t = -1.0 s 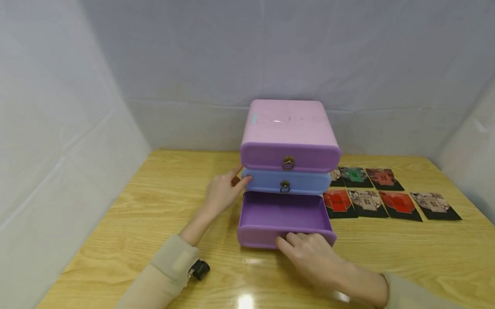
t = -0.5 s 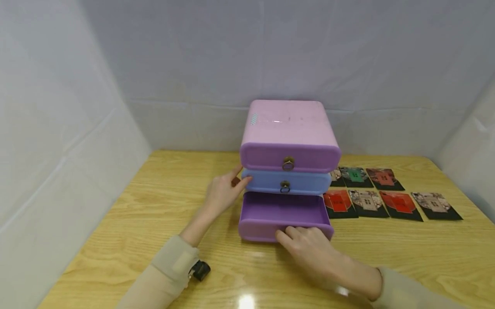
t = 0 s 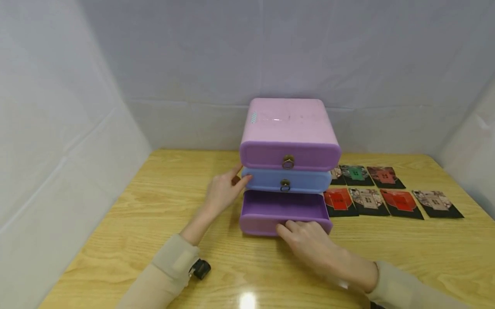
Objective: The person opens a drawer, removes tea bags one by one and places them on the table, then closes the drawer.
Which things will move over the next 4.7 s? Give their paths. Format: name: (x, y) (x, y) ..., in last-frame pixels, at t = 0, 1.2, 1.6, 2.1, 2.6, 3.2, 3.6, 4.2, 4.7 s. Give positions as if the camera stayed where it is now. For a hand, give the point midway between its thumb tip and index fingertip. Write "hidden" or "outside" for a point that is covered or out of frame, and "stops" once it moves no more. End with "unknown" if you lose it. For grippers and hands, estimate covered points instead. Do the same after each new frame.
purple plastic drawer: (285, 215) (284, 210) (284, 209) (284, 207) (283, 205) (283, 203) (283, 202) stops
right hand: (278, 229) (279, 219) (278, 217) (278, 214) (278, 212) (277, 210) (277, 207) (276, 206) (276, 203)

